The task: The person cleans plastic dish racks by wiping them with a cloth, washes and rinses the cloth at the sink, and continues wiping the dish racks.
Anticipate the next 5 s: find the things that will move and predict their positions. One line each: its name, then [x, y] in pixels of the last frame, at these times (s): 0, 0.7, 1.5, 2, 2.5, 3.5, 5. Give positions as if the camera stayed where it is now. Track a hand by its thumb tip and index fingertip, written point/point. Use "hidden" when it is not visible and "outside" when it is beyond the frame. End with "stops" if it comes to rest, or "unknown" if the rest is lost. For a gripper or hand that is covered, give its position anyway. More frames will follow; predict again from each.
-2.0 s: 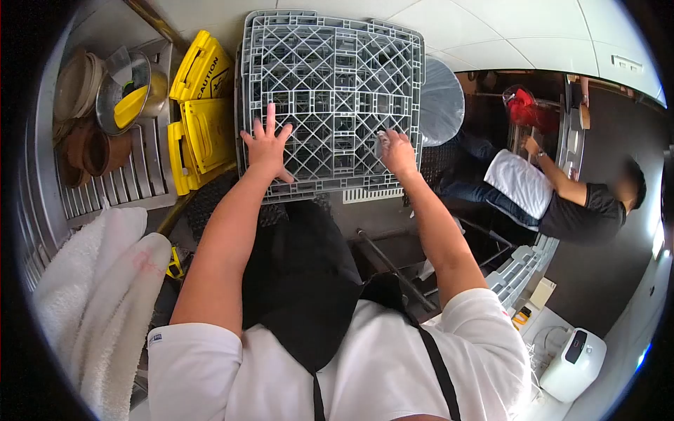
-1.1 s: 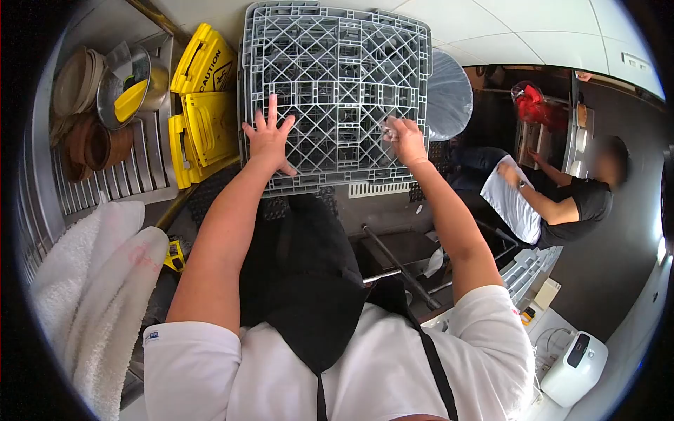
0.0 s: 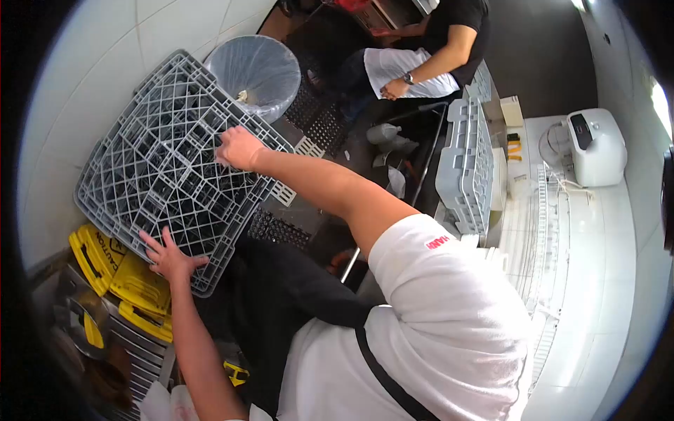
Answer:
small crumpled white cloth: [221, 154] [223, 151] [229, 135] [226, 142] [229, 164] [232, 153] [259, 172]
gray plastic lattice dish rack: [181, 168] [182, 166] [172, 178] [171, 180] [174, 179] stops
right hand: [224, 159]/[225, 154] [228, 157]/[230, 152] [234, 140]/[224, 135] [229, 146]/[228, 137] [235, 169]/[227, 159] [231, 154]/[233, 149] [263, 175]/[254, 170]

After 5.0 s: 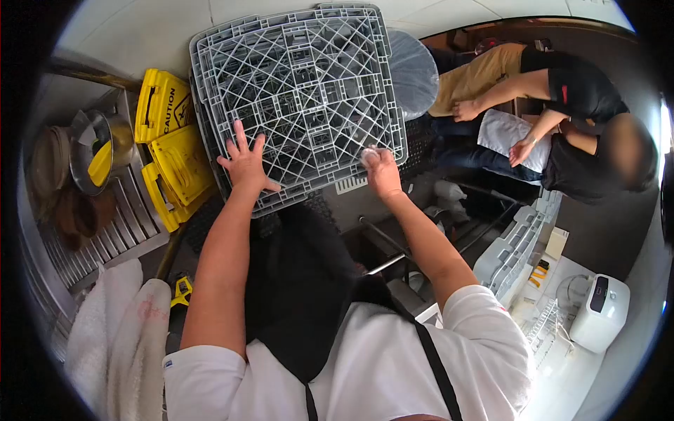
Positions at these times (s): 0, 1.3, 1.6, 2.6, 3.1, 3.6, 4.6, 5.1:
small crumpled white cloth: [370, 157] [384, 150] [357, 161] [367, 167] [390, 152] [386, 116] [388, 146] [383, 84]
right hand: [371, 161]/[368, 152] [384, 155]/[384, 150] [352, 171]/[356, 159] [369, 167]/[370, 172] [395, 150]/[395, 153] [385, 124]/[385, 117] [389, 144]/[393, 143] [378, 88]/[380, 80]

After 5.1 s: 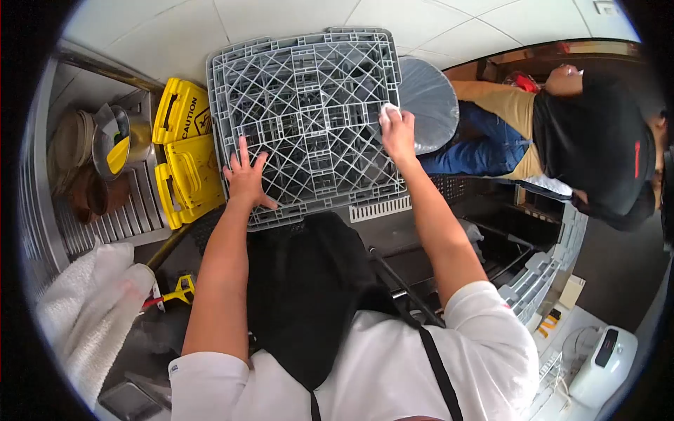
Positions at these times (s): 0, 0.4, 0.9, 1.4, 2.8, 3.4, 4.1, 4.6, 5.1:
small crumpled white cloth: [389, 113] [383, 59] [383, 81] [389, 102] [305, 43] [324, 39] [282, 48] [278, 49] [216, 66]
gray plastic lattice dish rack: [310, 122] [313, 123] [311, 119] [311, 120] [309, 118] [303, 117] [303, 116] [297, 117] [289, 123]
right hand: [383, 117]/[386, 109] [387, 57]/[390, 55] [382, 86]/[386, 79] [389, 109]/[387, 102] [307, 54]/[301, 45] [323, 43]/[322, 36] [281, 52]/[284, 45] [272, 52]/[274, 48] [224, 72]/[216, 66]

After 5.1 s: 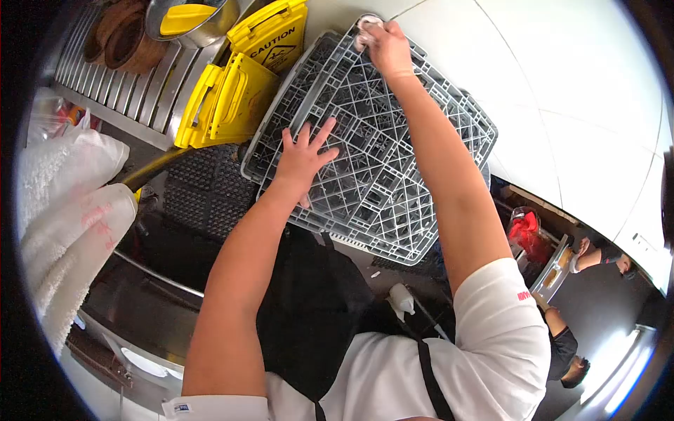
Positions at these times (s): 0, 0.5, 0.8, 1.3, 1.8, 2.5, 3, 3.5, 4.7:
small crumpled white cloth: [368, 31] [386, 49] [401, 58] [428, 88] [425, 91] [403, 83] [391, 65] [395, 65] [382, 85]
right hand: [368, 43]/[367, 30] [392, 64]/[384, 50] [409, 65]/[394, 57] [432, 92]/[427, 80] [436, 96]/[427, 85] [404, 75]/[410, 68] [386, 58]/[399, 64] [387, 56]/[401, 63] [378, 78]/[390, 82]

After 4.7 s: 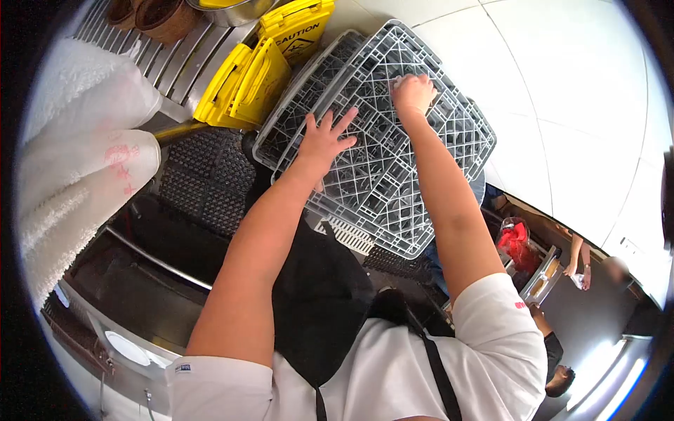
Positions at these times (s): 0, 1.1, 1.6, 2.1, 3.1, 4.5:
small crumpled white cloth: [399, 85] [410, 110] [406, 102] [421, 101] [400, 72] [405, 99]
right hand: [396, 79]/[406, 84] [411, 106]/[416, 101] [402, 99]/[410, 102] [418, 93]/[419, 96] [399, 67]/[403, 68] [404, 90]/[409, 89]

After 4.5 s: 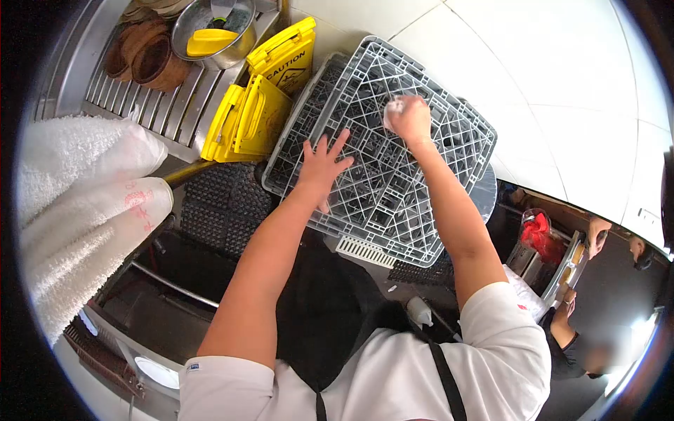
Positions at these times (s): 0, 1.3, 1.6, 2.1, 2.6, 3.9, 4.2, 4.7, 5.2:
small crumpled white cloth: [393, 112] [388, 125] [381, 116] [391, 139] [416, 173] [433, 94] [490, 133] [403, 81] [485, 136]
right hand: [390, 104]/[395, 101] [384, 120]/[390, 121] [379, 118]/[384, 118] [385, 147]/[386, 141] [415, 180]/[414, 167] [432, 99]/[428, 94] [490, 137]/[487, 133] [398, 85]/[397, 85] [485, 138]/[486, 137]

